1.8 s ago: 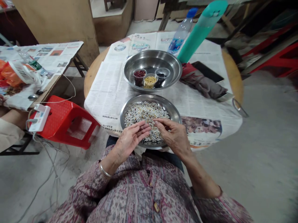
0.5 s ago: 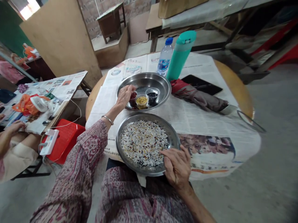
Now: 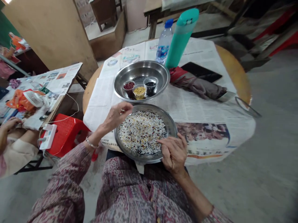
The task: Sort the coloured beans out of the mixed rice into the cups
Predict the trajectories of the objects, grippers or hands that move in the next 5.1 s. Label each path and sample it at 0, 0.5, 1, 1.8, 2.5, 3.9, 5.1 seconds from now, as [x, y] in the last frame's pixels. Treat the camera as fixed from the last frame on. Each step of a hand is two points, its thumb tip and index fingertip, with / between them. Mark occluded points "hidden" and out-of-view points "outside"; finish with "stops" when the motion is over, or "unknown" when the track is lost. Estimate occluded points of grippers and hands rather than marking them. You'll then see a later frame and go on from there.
left hand: [131, 110]/[133, 109] [131, 141]/[136, 137] [149, 126]/[155, 125] [151, 153]/[155, 153] [141, 131]/[142, 124] [150, 139]/[155, 133] [134, 126]/[138, 126]

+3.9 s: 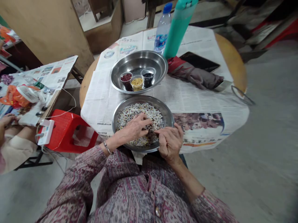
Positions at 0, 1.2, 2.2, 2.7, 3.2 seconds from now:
left hand: [147, 131]/[152, 125] [131, 118]/[135, 118] [144, 118]/[145, 116] [119, 123]/[124, 124] [118, 123]/[120, 119]
right hand: [161, 135]/[152, 133] [161, 136]/[153, 134] [160, 135]/[151, 133] [155, 134]/[151, 133] [150, 129]/[145, 126]

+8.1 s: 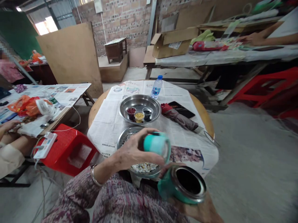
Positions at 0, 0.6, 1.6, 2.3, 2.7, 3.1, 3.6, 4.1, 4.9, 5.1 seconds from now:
teal thermos bottle: hidden [187, 182] [197, 183] [192, 184] [189, 185] [184, 186] [159, 198] [156, 209] [136, 214] [139, 211]
teal thermos lid: [157, 147] [110, 128] [112, 126] stops
left hand: [172, 168]/[162, 137] [116, 131]/[110, 125] [118, 140]/[117, 142] stops

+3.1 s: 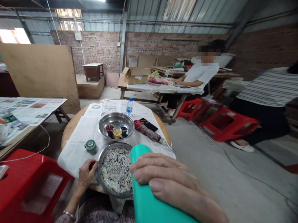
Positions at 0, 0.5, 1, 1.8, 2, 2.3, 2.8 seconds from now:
teal thermos bottle: [153, 191] [138, 211] outside outside outside outside outside
right hand: [137, 193]/[127, 184] outside/[122, 196] outside/[117, 204] outside/[105, 222] outside/[106, 217] outside/[113, 213] outside/[114, 203]

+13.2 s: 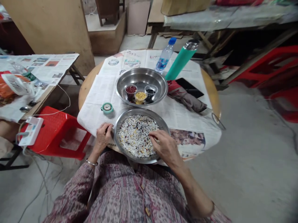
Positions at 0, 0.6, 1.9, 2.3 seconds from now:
left hand: [112, 126]/[113, 128] [117, 136]/[118, 136] [132, 139]/[133, 139] [131, 125]/[133, 125]
right hand: [151, 136]/[147, 136] [146, 144]/[145, 143] stops

